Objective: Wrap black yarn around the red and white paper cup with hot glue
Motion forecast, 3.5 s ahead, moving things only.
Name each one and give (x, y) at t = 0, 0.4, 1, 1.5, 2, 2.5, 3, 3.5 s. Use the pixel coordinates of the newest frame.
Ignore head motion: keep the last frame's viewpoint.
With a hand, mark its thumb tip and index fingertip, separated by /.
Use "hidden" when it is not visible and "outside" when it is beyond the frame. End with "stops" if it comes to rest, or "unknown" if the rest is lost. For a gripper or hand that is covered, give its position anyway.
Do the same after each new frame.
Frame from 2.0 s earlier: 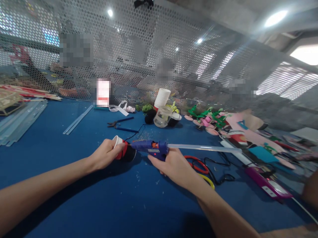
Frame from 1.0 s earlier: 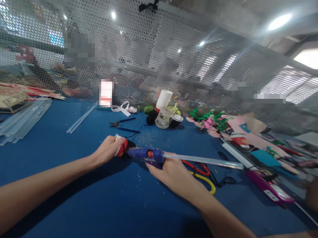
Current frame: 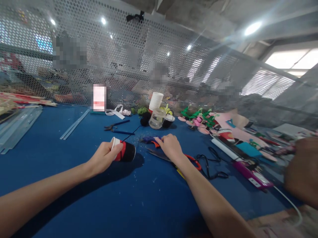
red and white paper cup wrapped in black yarn: (124, 151) (132, 164) (129, 164) (134, 166) (133, 166) (133, 166) (130, 157) (130, 166)
blue hot glue gun: (153, 141) (160, 141) stops
black yarn: (134, 132) (135, 141) (142, 146) (140, 148) (139, 146) (140, 146) (138, 142) (138, 138)
left hand: (123, 145)/(112, 155) (131, 157)/(120, 170) (130, 153)/(127, 162) (133, 161)/(122, 172) (130, 161)/(120, 173) (131, 162)/(119, 174) (131, 156)/(130, 162) (136, 164)/(123, 172)
right hand: (155, 137)/(159, 145) (131, 146)/(126, 149) (143, 141)/(143, 146) (138, 145)/(140, 150) (135, 148)/(139, 155) (135, 149)/(138, 156) (137, 150)/(131, 141) (132, 170)/(125, 146)

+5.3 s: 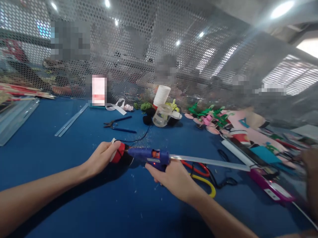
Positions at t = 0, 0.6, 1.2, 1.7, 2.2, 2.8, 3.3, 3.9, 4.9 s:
red and white paper cup wrapped in black yarn: (122, 153) (123, 153) (123, 155) (124, 156) (125, 157) (123, 155) (123, 154) (123, 154) (128, 161)
blue hot glue gun: (152, 157) (151, 164) (152, 166) (155, 161) (156, 156) (154, 162) (151, 166) (166, 139) (170, 145)
black yarn: (140, 139) (140, 139) (140, 139) (140, 139) (140, 139) (140, 139) (140, 139) (140, 139) (126, 139)
left hand: (122, 141)/(121, 157) (122, 142)/(117, 157) (122, 144)/(113, 158) (122, 146)/(114, 162) (122, 151)/(114, 164) (122, 144)/(113, 158) (122, 143)/(115, 157) (122, 144)/(113, 158) (126, 156)/(119, 170)
right hand: (147, 164)/(150, 169) (150, 168)/(148, 167) (152, 171)/(150, 170) (153, 166)/(153, 167) (154, 161)/(154, 165) (152, 166)/(152, 169) (151, 170)/(150, 172) (163, 138)/(168, 149) (121, 142)/(121, 145)

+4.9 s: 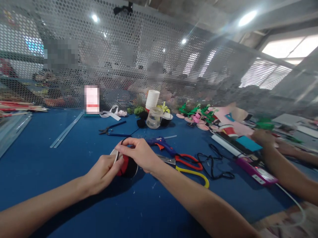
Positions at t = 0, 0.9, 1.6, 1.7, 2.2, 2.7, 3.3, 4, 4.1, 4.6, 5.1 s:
red and white paper cup wrapped in black yarn: (125, 164) (125, 166) (126, 168) (126, 168) (125, 169) (123, 160) (124, 169) (121, 162) (121, 161) (119, 158) (118, 158)
blue hot glue gun: (160, 143) (160, 143) (160, 143) (160, 143) (160, 143) (160, 143) (160, 143) (160, 142) (159, 142) (158, 135) (145, 154)
black yarn: (122, 143) (132, 144) (130, 144) (130, 144) (129, 145) (131, 144) (131, 141) stops
left hand: (123, 159)/(118, 175) (121, 152)/(112, 171) (120, 159)/(109, 177) (119, 160)/(109, 178) (118, 159)/(109, 179) (116, 155)/(119, 170) (130, 160)/(123, 170) (123, 155)/(116, 167) (123, 155)/(115, 167) (120, 152)/(110, 162) (117, 150)/(112, 161)
right hand: (117, 147)/(117, 150) (130, 139)/(133, 145) (124, 148)/(130, 154) (124, 148)/(130, 154) (123, 149)/(128, 157) (132, 136)/(123, 155) (125, 182)/(124, 156) (165, 142)/(164, 142) (165, 147)/(163, 148) (156, 143)/(156, 140) (145, 161)/(147, 166)

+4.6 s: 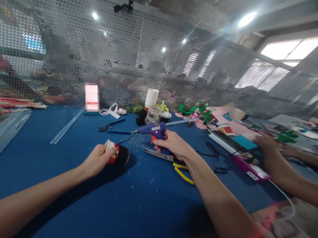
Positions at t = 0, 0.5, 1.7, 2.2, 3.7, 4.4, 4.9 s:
blue hot glue gun: (156, 132) (143, 149) (139, 156) (143, 148) (140, 157) (137, 161) (157, 133)
right hand: (154, 140)/(154, 137) (143, 157)/(145, 161) (145, 161)/(144, 164) (145, 155)/(150, 162) (146, 163)/(145, 164) (144, 165)/(145, 168) (154, 138)/(156, 140)

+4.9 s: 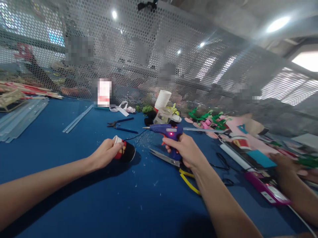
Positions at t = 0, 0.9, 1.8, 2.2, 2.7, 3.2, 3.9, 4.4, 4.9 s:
red and white paper cup wrapped in black yarn: (124, 150) (125, 152) (126, 157) (130, 160) (131, 160) (131, 161) (125, 149) (127, 150) (126, 153)
blue hot glue gun: (169, 134) (172, 143) stops
black yarn: (137, 136) (131, 138) (140, 139) (139, 141) (138, 142) (137, 141) (142, 136) (139, 137) (139, 137)
left hand: (124, 143)/(116, 152) (125, 146)/(115, 157) (128, 145)/(127, 153) (130, 152)/(124, 163) (130, 155)/(120, 166) (129, 156)/(116, 168) (124, 139)/(126, 146) (127, 135)/(127, 143) (130, 141)/(129, 150)
right hand: (163, 139)/(165, 141) (132, 133)/(130, 143) (140, 132)/(140, 139) (138, 134)/(140, 141) (134, 139)/(137, 145) (131, 143)/(135, 149) (139, 133)/(135, 141) (133, 161)/(136, 142) (131, 164)/(134, 144)

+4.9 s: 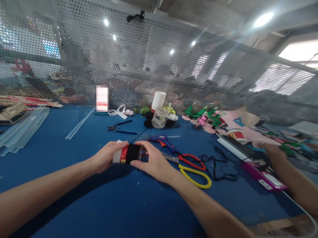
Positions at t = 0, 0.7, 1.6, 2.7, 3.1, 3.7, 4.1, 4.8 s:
red and white paper cup wrapped in black yarn: (127, 153) (129, 161) (124, 151) stops
blue hot glue gun: (163, 141) (163, 141) (162, 131) (148, 152) (147, 154) (145, 159) (145, 160) (148, 155)
left hand: (129, 142)/(129, 150) (133, 154)/(127, 162) (126, 142)/(120, 154) (125, 142)/(123, 153) stops
right hand: (132, 163)/(134, 145) (126, 177)/(123, 150) (163, 141)/(163, 138) (147, 158)/(149, 165) (148, 158)/(149, 162) (148, 163)/(147, 166) (149, 163)/(147, 167) (150, 159)/(150, 162)

